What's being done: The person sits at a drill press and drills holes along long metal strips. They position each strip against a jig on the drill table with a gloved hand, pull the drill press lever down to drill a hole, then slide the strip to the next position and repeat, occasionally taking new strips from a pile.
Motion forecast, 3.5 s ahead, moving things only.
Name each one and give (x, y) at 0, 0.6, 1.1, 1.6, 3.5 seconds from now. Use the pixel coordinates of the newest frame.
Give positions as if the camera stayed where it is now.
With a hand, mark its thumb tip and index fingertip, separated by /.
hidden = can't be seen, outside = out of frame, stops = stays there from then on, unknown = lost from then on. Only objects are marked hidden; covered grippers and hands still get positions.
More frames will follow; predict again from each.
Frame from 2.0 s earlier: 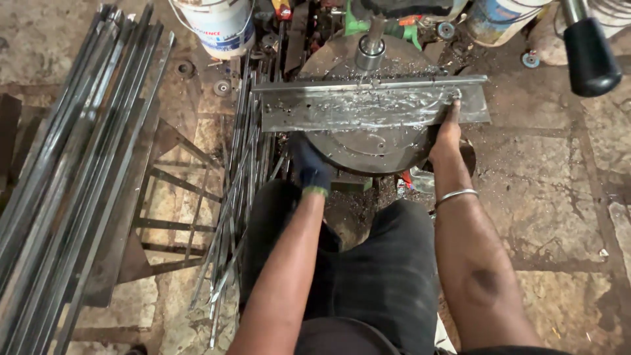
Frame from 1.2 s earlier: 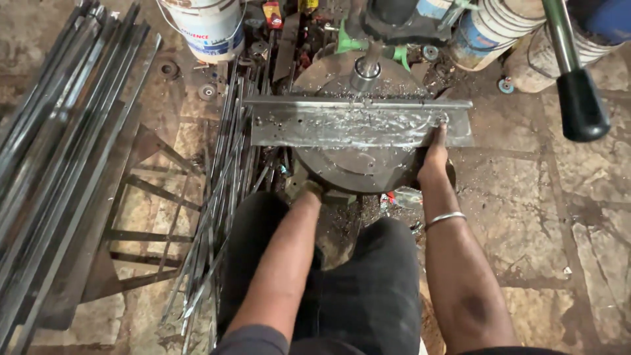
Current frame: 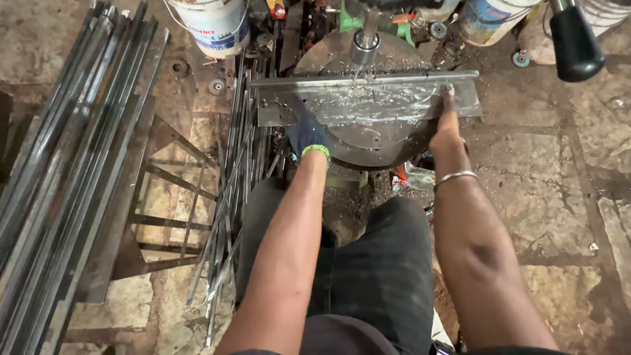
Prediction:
round drill press table: (369, 123) (366, 126) (372, 126) (381, 129) (379, 144)
left hand: (296, 98)/(307, 120) (310, 97)/(305, 108) (301, 103)/(295, 108) (306, 108)/(311, 129) (294, 112)/(296, 130)
right hand: (451, 90)/(433, 95) (451, 93)/(438, 108) (465, 103)/(453, 116) outside/(630, 57) unknown

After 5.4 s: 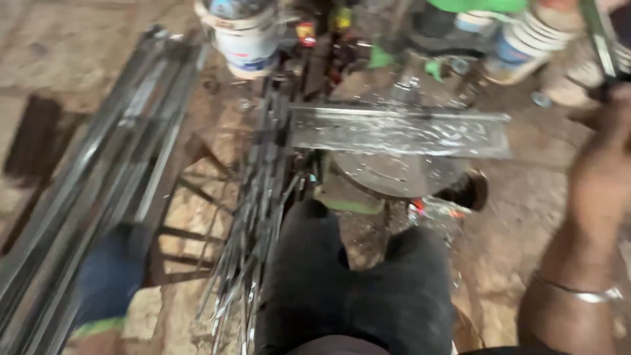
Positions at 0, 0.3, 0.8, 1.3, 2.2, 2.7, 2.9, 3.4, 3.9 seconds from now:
long thin metal strip: (150, 192) (203, 222) (289, 126) (277, 127) (294, 124) (304, 131) (307, 128) (306, 124) (321, 123)
drill press lever with black knob: hidden (622, 101) (625, 105) (619, 105) (594, 108) stops
left hand: (144, 230)/(136, 231) (178, 241)/(176, 228) (336, 130)/(332, 126) (304, 112)/(294, 100) (314, 122)/(294, 111) (326, 126)/(300, 94) (323, 127)/(301, 93) (311, 120)/(293, 112) (306, 117)/(296, 109)

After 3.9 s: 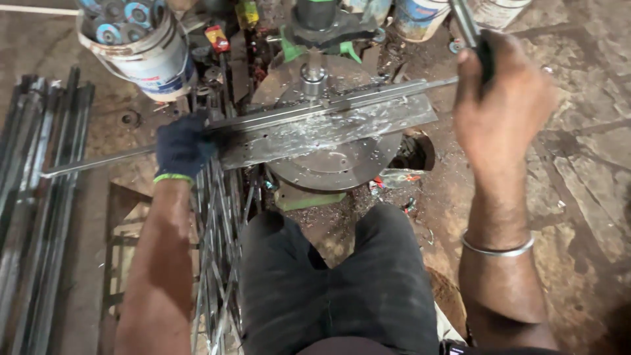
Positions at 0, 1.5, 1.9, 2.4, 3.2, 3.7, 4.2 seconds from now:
drill press lever with black knob: (481, 59) (463, 86) (459, 89) (455, 89) (430, 84) (402, 45) (402, 41)
left hand: (223, 134)/(209, 129) (229, 136)/(219, 133) (236, 139)/(216, 134) (236, 138)/(218, 132) (232, 136)/(221, 130) (236, 140)/(212, 137) (236, 142)/(214, 138)
right hand: (471, 57)/(485, 36) (451, 99)/(461, 100) (448, 96)/(458, 96) (444, 92)/(451, 89) (418, 73)/(428, 75) (390, 31)/(400, 27) (385, 25)/(400, 27)

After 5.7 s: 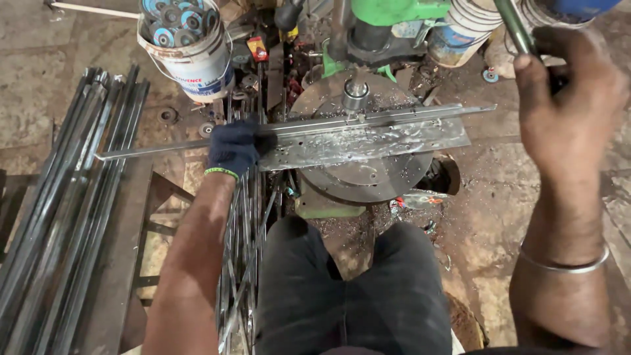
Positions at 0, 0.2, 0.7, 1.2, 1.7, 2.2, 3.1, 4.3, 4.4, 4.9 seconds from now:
long thin metal strip: (298, 131) (300, 136) (286, 176) (286, 171) (277, 161) (272, 161) stops
drill press lever with black knob: (537, 69) (543, 82) (535, 55) (536, 55) (519, 87) (441, 43) (438, 37) (535, 80) stops
left hand: (275, 139)/(259, 122) (276, 144)/(255, 123) (253, 190)/(245, 191) (253, 188)/(242, 189) (249, 177)/(230, 176) (253, 179)/(239, 161) (292, 207)/(290, 188) (271, 146)/(288, 154) (271, 144)/(288, 155) (286, 164)/(266, 143)
right hand: (530, 64)/(538, 46) (537, 69)/(542, 58) (530, 72)/(522, 60) (530, 73)/(520, 63) (504, 86)/(507, 67) (429, 48)/(448, 29) (427, 45)/(441, 23) (434, 135)/(425, 146) (433, 134)/(418, 153) (428, 135)/(410, 156)

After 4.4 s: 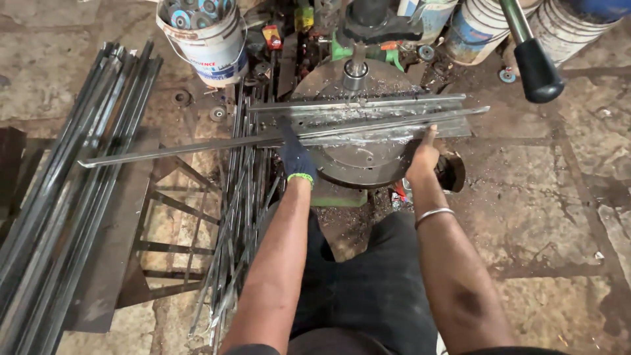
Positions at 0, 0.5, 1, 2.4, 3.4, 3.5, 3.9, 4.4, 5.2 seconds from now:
drill press lever with black knob: (537, 69) (537, 69) (537, 69) (494, 80) (537, 120) (540, 122) (442, 87) (526, 50) (525, 46)
flat metal jig plate with fence: (362, 119) (361, 121) (360, 119) (347, 121) stops
left hand: (280, 119)/(295, 135) (293, 144)/(276, 123) (295, 135)/(284, 126) (294, 153)/(281, 128) (357, 186)/(352, 156) (358, 185)/(352, 156) (353, 188)/(349, 161) (310, 176)/(323, 179) (334, 172)/(343, 170)
right hand: (435, 124)/(421, 145) (430, 125)/(413, 147) (429, 121)/(417, 143) (475, 77)/(478, 69) unknown

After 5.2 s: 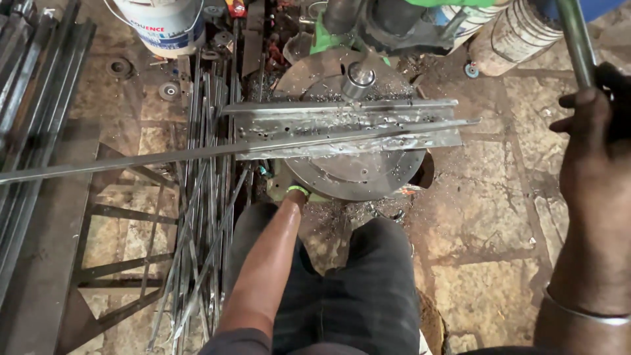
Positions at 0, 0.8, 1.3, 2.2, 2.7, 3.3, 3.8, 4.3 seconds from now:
long thin metal strip: (242, 149) (242, 149) (242, 149) (300, 122) (307, 128) (334, 115) (336, 118) (351, 117)
drill press lever with black knob: (601, 104) (588, 113) (587, 118) (577, 103) (575, 101) (574, 100) (576, 95) (593, 91)
left hand: (316, 174)/(325, 172) (318, 192)/(313, 189) (316, 220)/(299, 218) (254, 137)/(217, 75) (202, 150)/(176, 157) (244, 126)/(229, 117) (256, 125)/(237, 110) (263, 122)/(241, 121)
right hand: (598, 96)/(596, 76) (586, 132)/(563, 133) (571, 108)/(582, 102) (563, 113)/(579, 101) (558, 104)/(579, 89) (560, 108)/(581, 95) (563, 97)/(579, 88) (585, 91)/(599, 56)

